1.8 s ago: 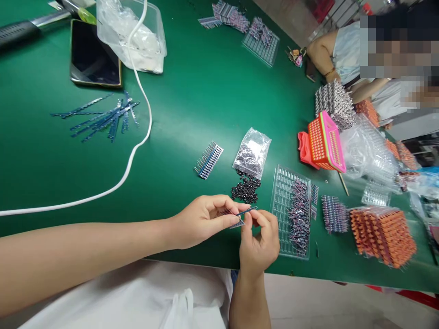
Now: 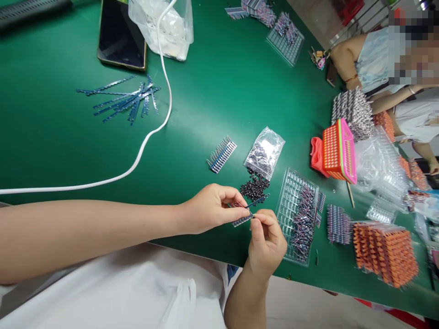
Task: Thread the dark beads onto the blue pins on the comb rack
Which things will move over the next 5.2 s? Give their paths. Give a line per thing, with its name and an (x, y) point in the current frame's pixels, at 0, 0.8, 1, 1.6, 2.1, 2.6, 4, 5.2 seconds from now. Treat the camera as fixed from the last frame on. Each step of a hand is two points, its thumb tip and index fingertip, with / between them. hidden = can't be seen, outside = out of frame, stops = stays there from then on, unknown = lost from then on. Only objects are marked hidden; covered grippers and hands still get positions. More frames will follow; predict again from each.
metal comb rack with blue pins: (241, 218) (238, 225) (237, 225) (237, 227) (236, 228) (234, 230) (241, 220) (239, 216)
small dark bead: (252, 216) (252, 218) (251, 217) (249, 223) (248, 223) (246, 226) (249, 216) hidden
left hand: (251, 215)/(246, 214) (250, 217)/(243, 215) (250, 217)/(242, 215) (247, 221)/(241, 222) (244, 221)/(240, 223) (243, 223)/(238, 226) (247, 217)/(246, 215) (251, 214)/(243, 215)
right hand: (254, 218)/(253, 221) (253, 220)/(251, 222) (253, 218)/(251, 220) (250, 224)/(248, 224) (248, 225)/(247, 225) (246, 226)/(246, 225) (252, 218)/(250, 218) (326, 202)/(320, 202)

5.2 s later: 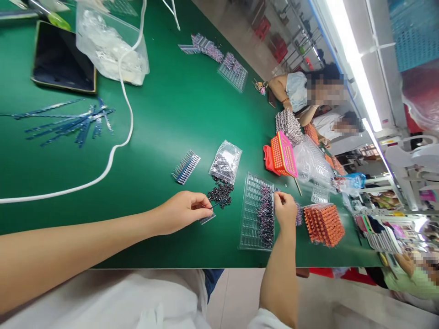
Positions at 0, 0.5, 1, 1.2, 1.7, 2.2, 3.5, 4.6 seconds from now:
metal comb rack with blue pins: (207, 217) (205, 207) (206, 207) (206, 207) (207, 212) (214, 223) (211, 218) (213, 219)
left hand: (217, 212)/(211, 216) (213, 200)/(208, 204) (213, 201)/(208, 204) (213, 201)/(208, 204) (214, 208)/(211, 209) (217, 219)/(215, 218) (218, 210)/(211, 210) (218, 215)/(214, 216)
right hand: (277, 193)/(275, 195) (238, 216)/(234, 210) (226, 215)/(224, 209) (222, 214)/(222, 207) (224, 213)/(222, 215) (225, 214)/(224, 216) (221, 219)/(222, 212) (223, 219)/(224, 214)

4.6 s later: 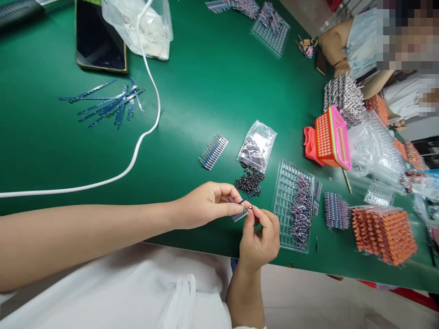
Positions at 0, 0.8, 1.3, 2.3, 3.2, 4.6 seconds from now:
metal comb rack with blue pins: (239, 213) (238, 212) (239, 214) (239, 215) (231, 226) (229, 226)
small dark bead: (250, 208) (249, 210) (248, 213) (248, 214) (243, 221) (239, 222)
left hand: (245, 210)/(241, 210) (245, 207)/(240, 208) (244, 211)/(242, 210) (244, 212)/(243, 214) (238, 219)/(234, 221) (237, 218)/(231, 221)
right hand: (250, 213)/(252, 209) (249, 214)/(250, 212) (250, 215)/(250, 216) (248, 215)/(248, 216) (242, 220)/(241, 220) (238, 220)/(239, 219)

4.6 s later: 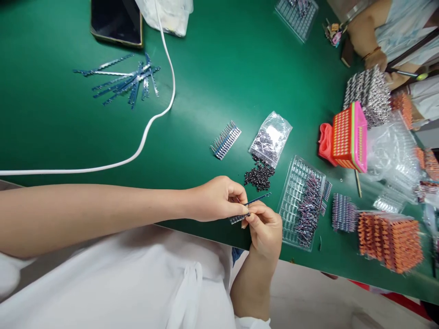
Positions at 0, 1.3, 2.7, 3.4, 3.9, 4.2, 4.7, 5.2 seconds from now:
metal comb rack with blue pins: (238, 218) (246, 205) (243, 189) (243, 192) (244, 195) (252, 209) (253, 205) (249, 207)
small dark bead: hidden hidden hidden (253, 192) (254, 197) (264, 201) (260, 197) (259, 200)
left hand: (247, 210)/(241, 214) (257, 203)/(246, 206) (252, 184)/(245, 187) (252, 186)/(245, 188) (254, 193)/(248, 195) (257, 208)/(254, 208) (253, 206)/(254, 210) (255, 206)/(253, 205)
right hand: (247, 213)/(249, 212) (330, 204)/(324, 202) (261, 201)/(257, 191) (255, 199)/(253, 193) (257, 199)/(254, 201) (265, 203)/(260, 205) (262, 199)/(259, 201) (259, 205)/(259, 200)

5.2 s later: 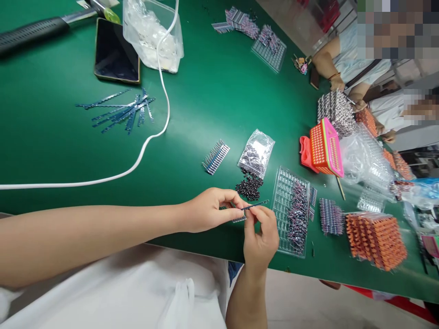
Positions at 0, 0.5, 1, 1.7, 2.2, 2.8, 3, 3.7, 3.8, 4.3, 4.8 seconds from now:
left hand: (244, 215)/(243, 215) (247, 214)/(242, 213) (245, 215)/(244, 215) (244, 216)/(243, 218) (243, 216)/(243, 218) (241, 218)/(243, 221) (241, 220)/(243, 222) (241, 224)/(244, 229) stops
right hand: (249, 214)/(249, 209) (251, 216)/(252, 212) (249, 217)/(251, 211) (249, 216)/(251, 213) (246, 216)/(249, 215) (249, 217)/(251, 216) (249, 217)/(251, 216) (252, 218)/(254, 218) (252, 218)/(254, 218) (250, 217)/(252, 214) (250, 216)/(251, 214)

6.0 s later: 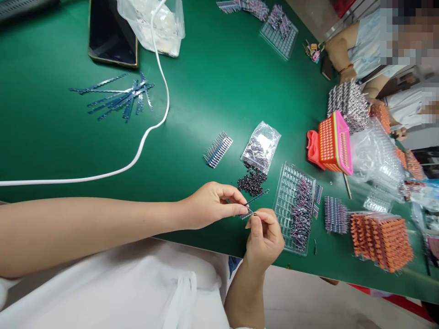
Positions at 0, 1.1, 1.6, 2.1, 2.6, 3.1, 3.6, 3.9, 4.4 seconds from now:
metal comb rack with blue pins: (246, 214) (241, 214) (238, 217) (238, 220) stops
small dark bead: (254, 214) (249, 211) (247, 214) (247, 216) (247, 216) (248, 216) (248, 214) (247, 214) (246, 218)
left hand: (248, 211)/(247, 211) (247, 212)/(246, 213) (243, 212)/(239, 213) (244, 215)/(239, 215) (244, 215)/(240, 214) (244, 215)/(240, 214) (242, 214)/(239, 213) (242, 214)/(238, 215) (242, 215)/(237, 217)
right hand: (255, 216)/(254, 217) (251, 214)/(251, 215) (248, 215)/(247, 216) stops

